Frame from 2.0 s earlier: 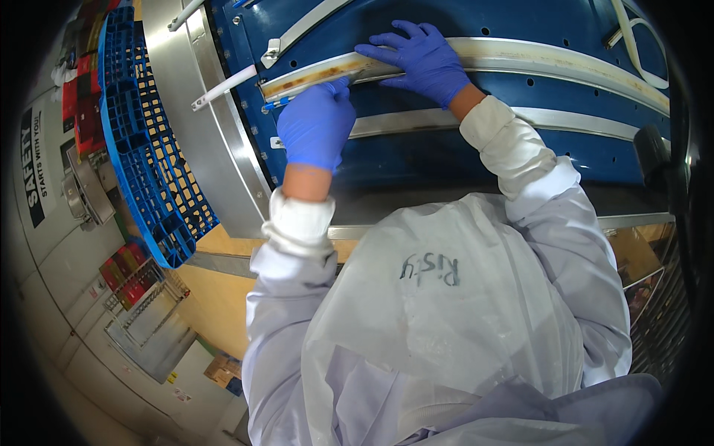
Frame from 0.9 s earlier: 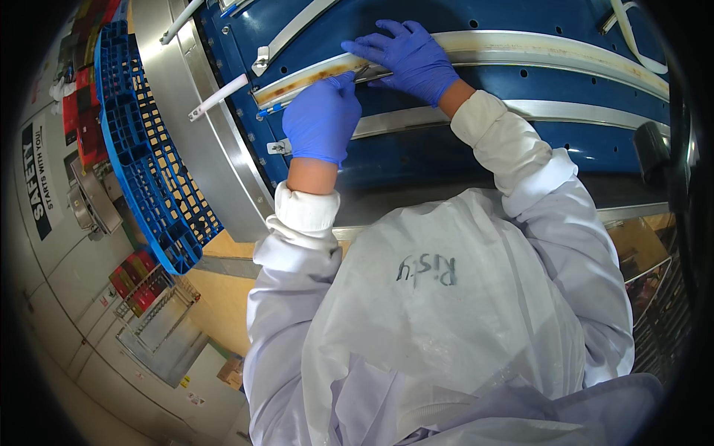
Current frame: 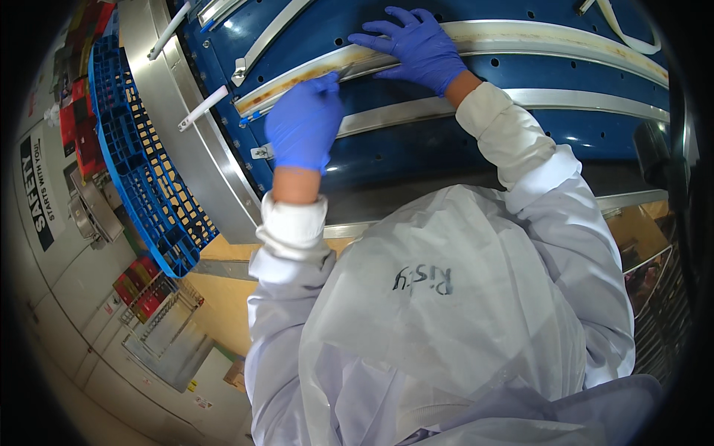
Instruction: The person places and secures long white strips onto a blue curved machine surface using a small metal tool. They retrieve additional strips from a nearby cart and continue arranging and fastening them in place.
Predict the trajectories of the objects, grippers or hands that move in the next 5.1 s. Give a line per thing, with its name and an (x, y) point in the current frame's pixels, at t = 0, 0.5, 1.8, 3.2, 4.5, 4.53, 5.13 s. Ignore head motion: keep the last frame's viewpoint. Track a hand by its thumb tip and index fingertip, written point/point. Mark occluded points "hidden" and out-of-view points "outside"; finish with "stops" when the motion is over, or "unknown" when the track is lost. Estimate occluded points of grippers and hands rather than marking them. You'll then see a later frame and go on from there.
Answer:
small metal tool: (344, 71) (351, 68) (380, 59) (417, 47) (440, 49) (436, 49) (448, 46)
left hand: (337, 82)/(328, 82) (346, 79)/(338, 76) (373, 71)/(363, 68) (412, 57)/(400, 59) (434, 61)/(422, 56) (435, 61)/(423, 56) (442, 55)/(429, 52)
right hand: (380, 68)/(352, 36) (379, 69)/(354, 39) (421, 60)/(398, 23) (426, 60)/(402, 16) (457, 56)/(439, 16) stops

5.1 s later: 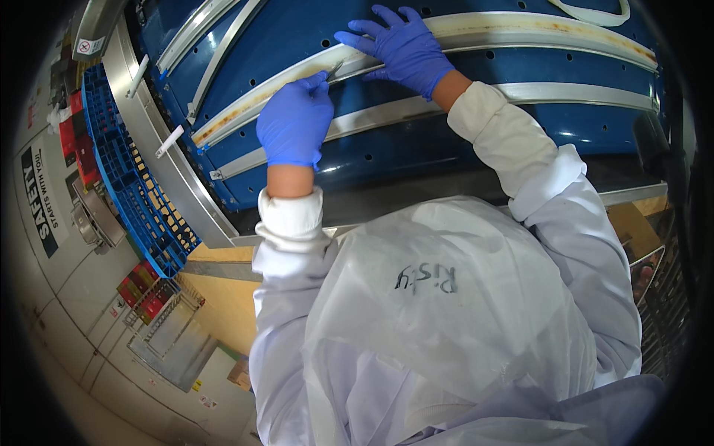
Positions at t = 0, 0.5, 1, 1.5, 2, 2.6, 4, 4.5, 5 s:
small metal tool: (332, 71) (348, 63) (355, 59) (371, 55) (380, 55) (364, 54) (400, 59) (400, 53) (402, 48)
left hand: (321, 84)/(318, 81) (334, 77)/(329, 76) (349, 70)/(343, 70) (362, 67)/(356, 67) (371, 66)/(362, 65) (360, 66)/(353, 63) (394, 77)/(385, 67) (392, 65)/(381, 55) (394, 61)/(384, 54)
right hand: (367, 72)/(339, 37) (368, 71)/(341, 31) (403, 68)/(381, 19) (394, 62)/(372, 20) (395, 61)/(372, 9) (398, 65)/(373, 12) (434, 58)/(404, 22) stops

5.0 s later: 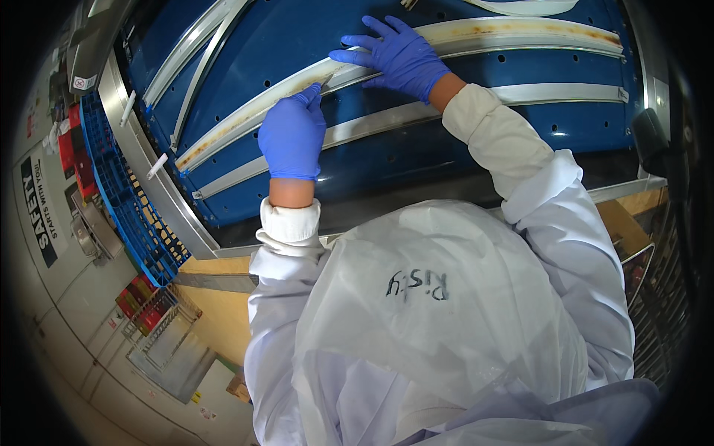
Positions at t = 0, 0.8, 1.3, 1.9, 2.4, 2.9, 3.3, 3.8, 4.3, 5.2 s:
small metal tool: (325, 83) (340, 78) (353, 68) (348, 74) (362, 67) (354, 68) (358, 69) (374, 61) (379, 57) (417, 47)
left hand: (316, 97)/(311, 90) (334, 91)/(326, 84) (340, 84)/(335, 76) (339, 84)/(336, 82) (349, 81)/(344, 74) (341, 81)/(338, 75) (346, 83)/(342, 77) (357, 76)/(353, 72) (373, 72)/(365, 63) (402, 61)/(396, 53)
right hand: (368, 81)/(332, 54) (369, 79)/(334, 39) (374, 78)/(342, 34) (409, 71)/(387, 32) (427, 65)/(411, 19) (439, 64)/(426, 17) unknown

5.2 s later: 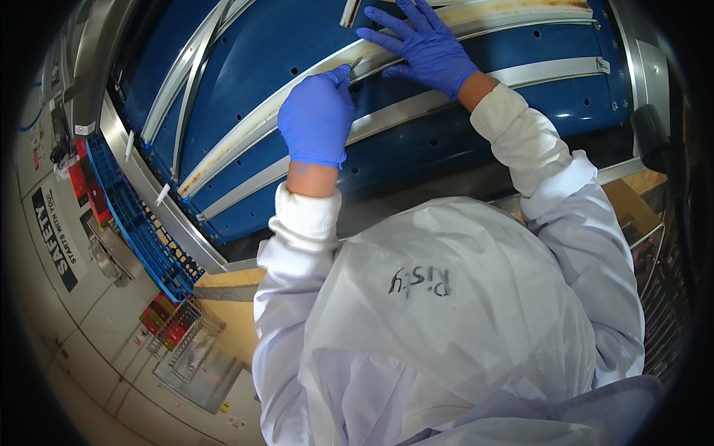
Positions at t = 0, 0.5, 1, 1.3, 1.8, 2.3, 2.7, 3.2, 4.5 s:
small metal tool: (355, 64) (348, 65) (344, 69) (309, 92) (297, 101) (316, 117) (362, 68) (343, 65) (370, 63)
left hand: (340, 82)/(337, 74) (340, 79)/(337, 75) (325, 87)/(323, 79) (296, 106)/(295, 97) (291, 114)/(289, 107) (315, 157)/(310, 128) (358, 90)/(351, 78) (344, 81)/(339, 74) (364, 74)/(355, 71)
right hand: (390, 72)/(365, 29) (390, 73)/(365, 30) (386, 69)/(365, 32) (385, 67)/(364, 30) (381, 70)/(356, 32) (414, 61)/(390, 27) (417, 66)/(388, 30) (417, 77)/(383, 36) (416, 75)/(382, 37)

